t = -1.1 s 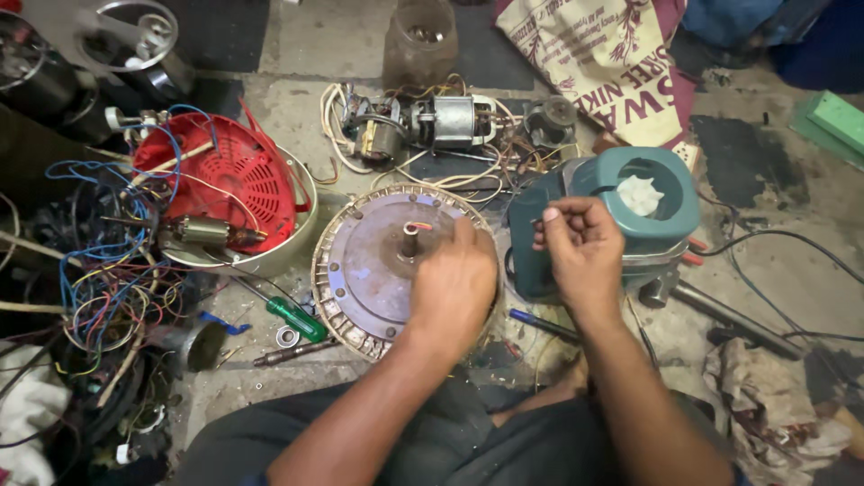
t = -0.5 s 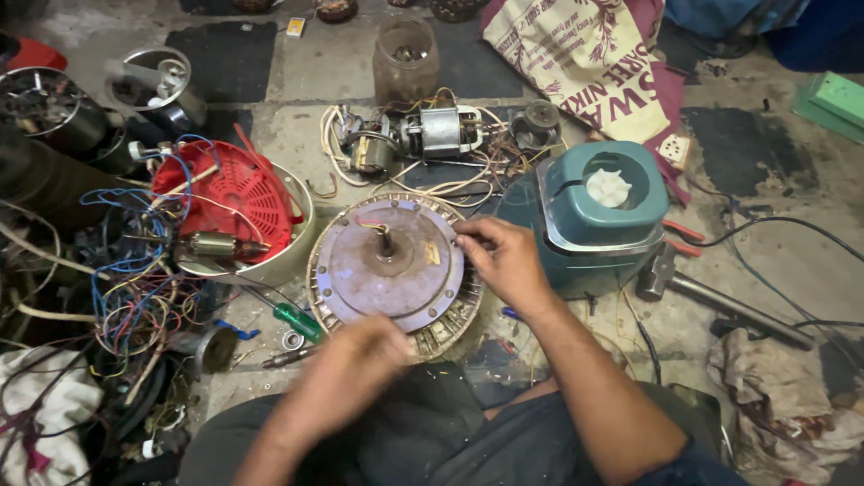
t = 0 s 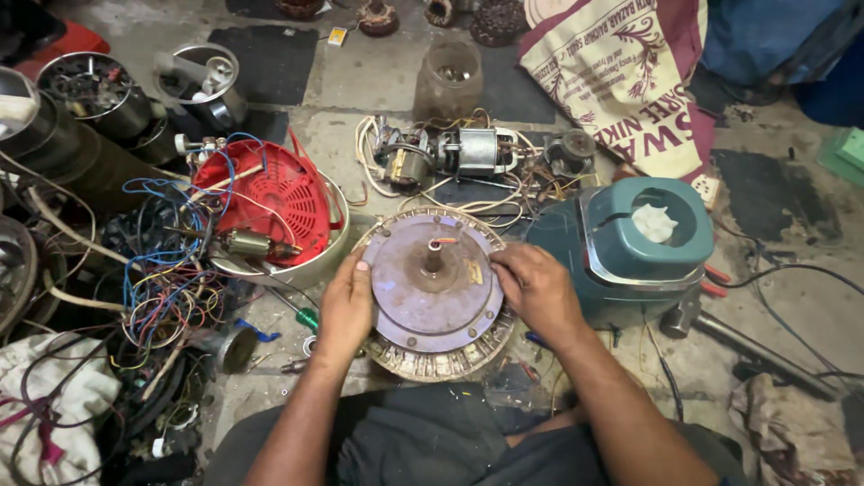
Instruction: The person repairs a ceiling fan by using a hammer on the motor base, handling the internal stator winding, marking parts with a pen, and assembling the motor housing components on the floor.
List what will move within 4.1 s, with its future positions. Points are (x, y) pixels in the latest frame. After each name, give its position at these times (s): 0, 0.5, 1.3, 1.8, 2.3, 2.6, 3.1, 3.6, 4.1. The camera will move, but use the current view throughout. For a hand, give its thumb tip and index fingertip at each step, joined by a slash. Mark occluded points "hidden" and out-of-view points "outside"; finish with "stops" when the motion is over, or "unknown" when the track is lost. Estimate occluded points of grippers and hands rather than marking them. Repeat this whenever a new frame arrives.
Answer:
left hand: (361, 264)/(363, 249) (360, 262)/(361, 247) (360, 258)/(363, 243) (362, 258)/(363, 243) (363, 259)/(364, 245) (363, 259)/(364, 243) (362, 260)/(363, 245) (358, 261)/(358, 246) (187, 260)/(191, 246)
right hand: (496, 267)/(494, 255) (494, 266)/(491, 255) (497, 266)/(496, 258) (494, 265)/(493, 254) (495, 264)/(496, 258) (496, 266)/(498, 256) (498, 267)/(498, 261) (497, 263)/(498, 256) (512, 261)/(513, 256)

